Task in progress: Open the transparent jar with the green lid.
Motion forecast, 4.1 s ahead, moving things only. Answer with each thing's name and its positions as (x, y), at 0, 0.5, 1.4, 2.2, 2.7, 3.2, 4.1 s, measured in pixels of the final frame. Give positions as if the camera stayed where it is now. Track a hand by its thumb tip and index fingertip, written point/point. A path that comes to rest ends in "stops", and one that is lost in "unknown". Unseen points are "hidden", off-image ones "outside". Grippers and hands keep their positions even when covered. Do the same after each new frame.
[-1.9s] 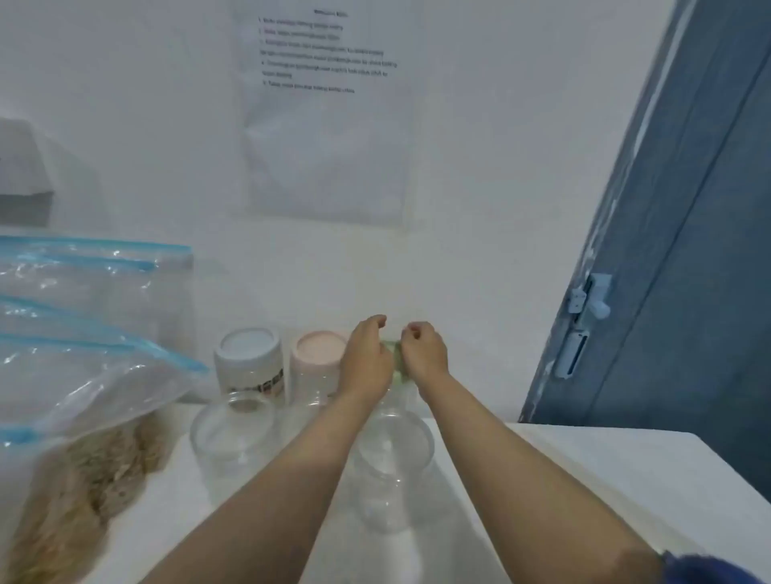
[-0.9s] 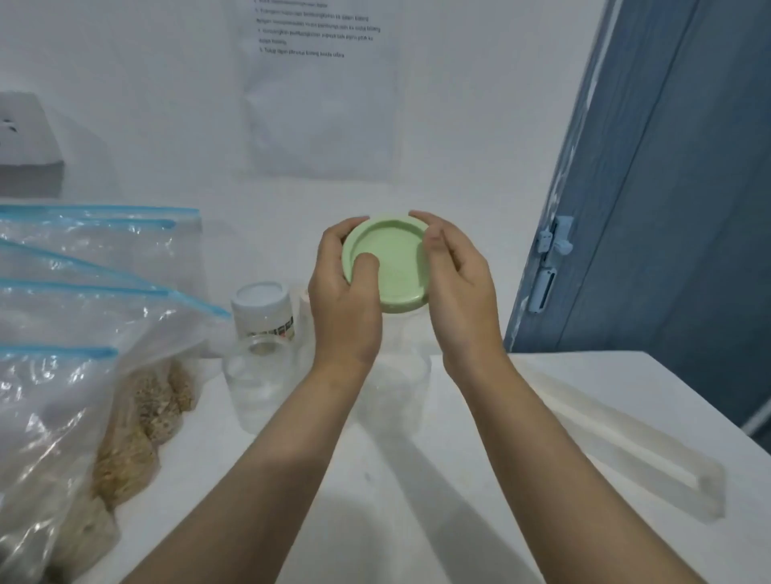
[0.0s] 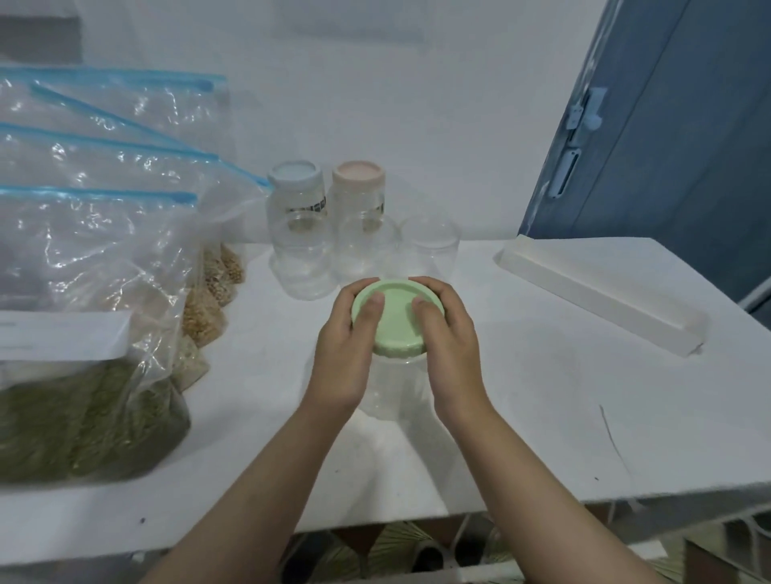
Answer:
green jar lid: (398, 315) (398, 313) (400, 311) (400, 311) (399, 309) (399, 305) (469, 280)
transparent jar: (393, 379) (395, 379) (398, 375) (396, 377) (394, 376) (395, 371) (408, 304)
left hand: (383, 291)/(386, 284) (422, 357)/(390, 293) (422, 358)/(388, 293) (419, 355)/(388, 294) (415, 356)/(388, 293) (412, 349)/(389, 296) (427, 291)/(382, 254)
right hand: (417, 305)/(405, 285) (427, 305)/(405, 281) (428, 312)/(422, 283) (454, 298)/(438, 268) (409, 336)/(408, 271) (431, 304)/(414, 290) (482, 256)/(477, 247)

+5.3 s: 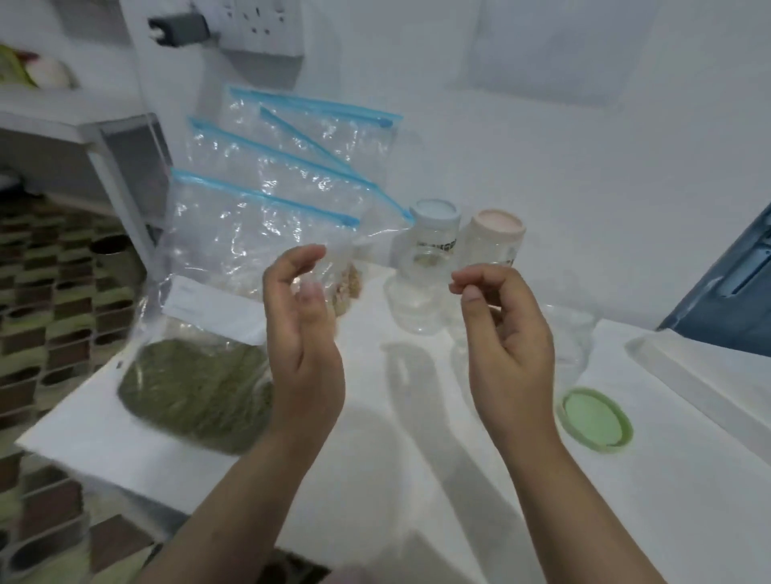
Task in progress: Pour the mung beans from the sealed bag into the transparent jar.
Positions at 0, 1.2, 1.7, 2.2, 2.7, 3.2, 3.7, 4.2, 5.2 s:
zip bag of mung beans: (229, 325) (212, 309) (290, 319) (439, 391) (440, 400) (443, 413) (450, 417) (440, 407) (429, 407)
left hand: (308, 282)/(319, 250) (109, 280)/(110, 279) (186, 287)/(181, 282) (342, 357)/(355, 362) (387, 319)/(390, 279) (514, 253)/(523, 222) (550, 247)/(553, 241) (386, 234)/(388, 227) (308, 210)/(317, 203)
right hand: (471, 289)/(458, 280) (279, 320)/(268, 322) (390, 325)/(378, 327) (535, 397)/(530, 400) (566, 320)/(537, 314) (571, 273)/(566, 274) (587, 270)/(577, 276) (664, 292)/(663, 295) (659, 309)/(694, 266)

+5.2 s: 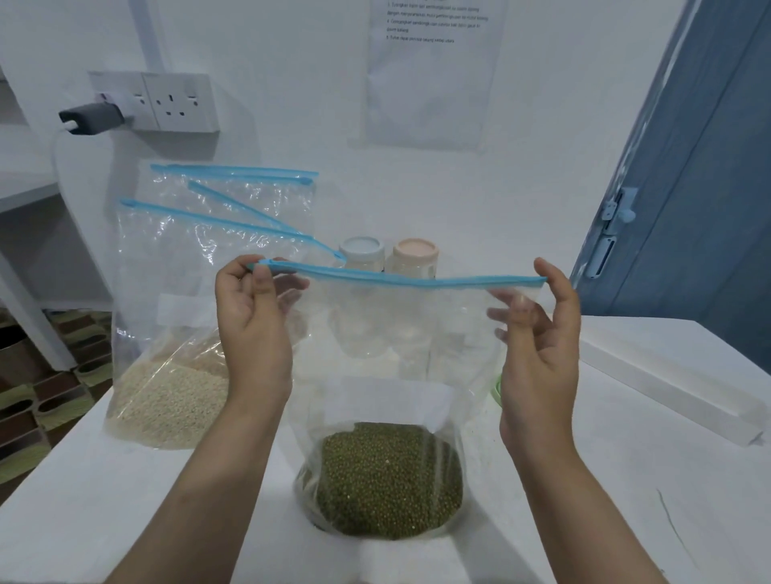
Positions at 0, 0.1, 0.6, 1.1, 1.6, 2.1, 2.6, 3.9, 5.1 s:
zip bag of mung beans: (388, 406) (388, 412) (353, 383) (332, 372) (325, 387) (322, 387) (316, 374) (321, 379) (327, 392)
left hand: (258, 266)/(265, 259) (265, 256)/(276, 248) (212, 210)/(220, 204) (308, 212)/(318, 205) (324, 239)/(335, 234) (303, 327)/(306, 339) (259, 347)/(267, 356) (195, 343)/(215, 355) (204, 351)/(206, 355)
right hand: (523, 293)/(535, 261) (518, 290)/(526, 257) (509, 256)/(503, 254) (422, 270)/(415, 255) (363, 264)/(360, 271) (361, 252)/(353, 261) (359, 235)/(352, 247) (398, 269)/(388, 275) (428, 278)/(419, 283)

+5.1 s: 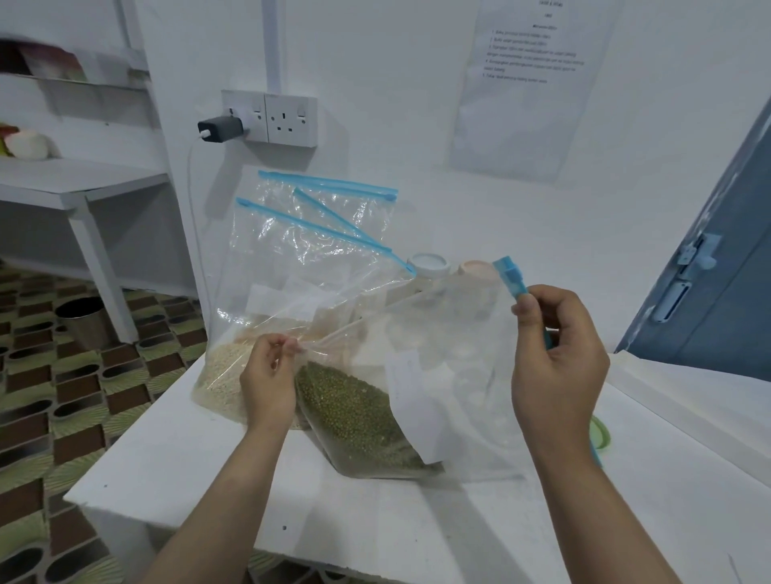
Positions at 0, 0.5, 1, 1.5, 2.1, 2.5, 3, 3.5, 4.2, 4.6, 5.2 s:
zip bag of mung beans: (410, 391) (432, 368) (444, 288) (442, 257) (441, 248) (445, 247) (447, 247) (453, 239) (461, 236) (464, 237) (471, 230)
left hand: (293, 339)/(295, 343) (301, 300)/(307, 307) (297, 211)/(305, 214) (311, 164)/(315, 169) (331, 147)/(332, 153) (334, 138)/(334, 144) (341, 128)/(341, 136) (347, 104)/(346, 114) (365, 90)/(366, 99) (372, 85)/(371, 95) (386, 65)/(385, 77)
right hand: (528, 298)/(519, 301) (566, 256)/(558, 264) (604, 141)/(596, 155) (576, 122)/(568, 131) (585, 168)/(578, 170) (590, 182)/(580, 181) (592, 196)/(581, 195) (607, 192)/(600, 188) (621, 198)/(612, 196) (622, 202)/(614, 198) (630, 208)/(628, 197)

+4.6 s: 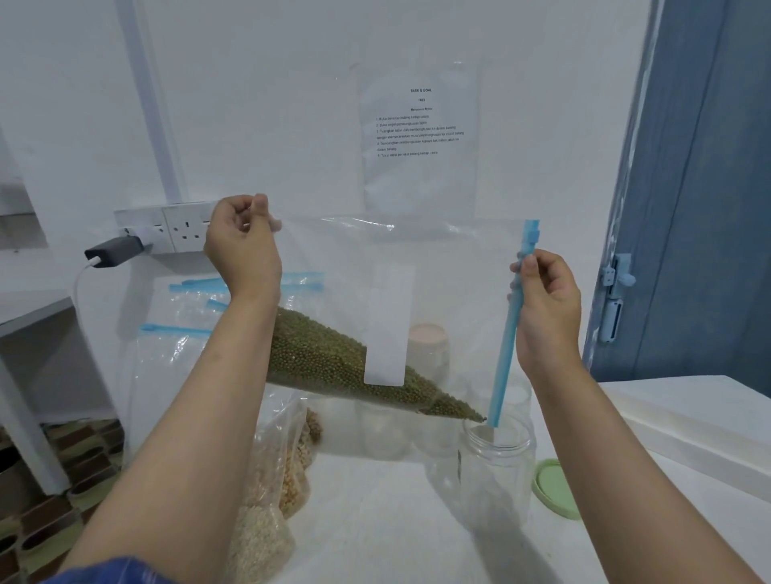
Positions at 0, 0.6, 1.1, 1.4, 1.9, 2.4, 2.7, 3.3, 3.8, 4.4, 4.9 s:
zip bag of mung beans: (385, 323) (391, 315) (393, 312) (393, 310) (396, 307) (397, 311) stops
left hand: (256, 193)/(255, 202) (264, 172)/(265, 184) (269, 162)/(270, 174) (271, 154)/(271, 166) (275, 150)/(278, 160) (278, 149)/(281, 161) (279, 145)/(282, 157) stops
right hand: (528, 257)/(520, 256) (537, 261)/(531, 252) (544, 258)/(540, 250) (545, 259)/(542, 251) (548, 262)/(545, 255) (549, 264)/(546, 257) stops

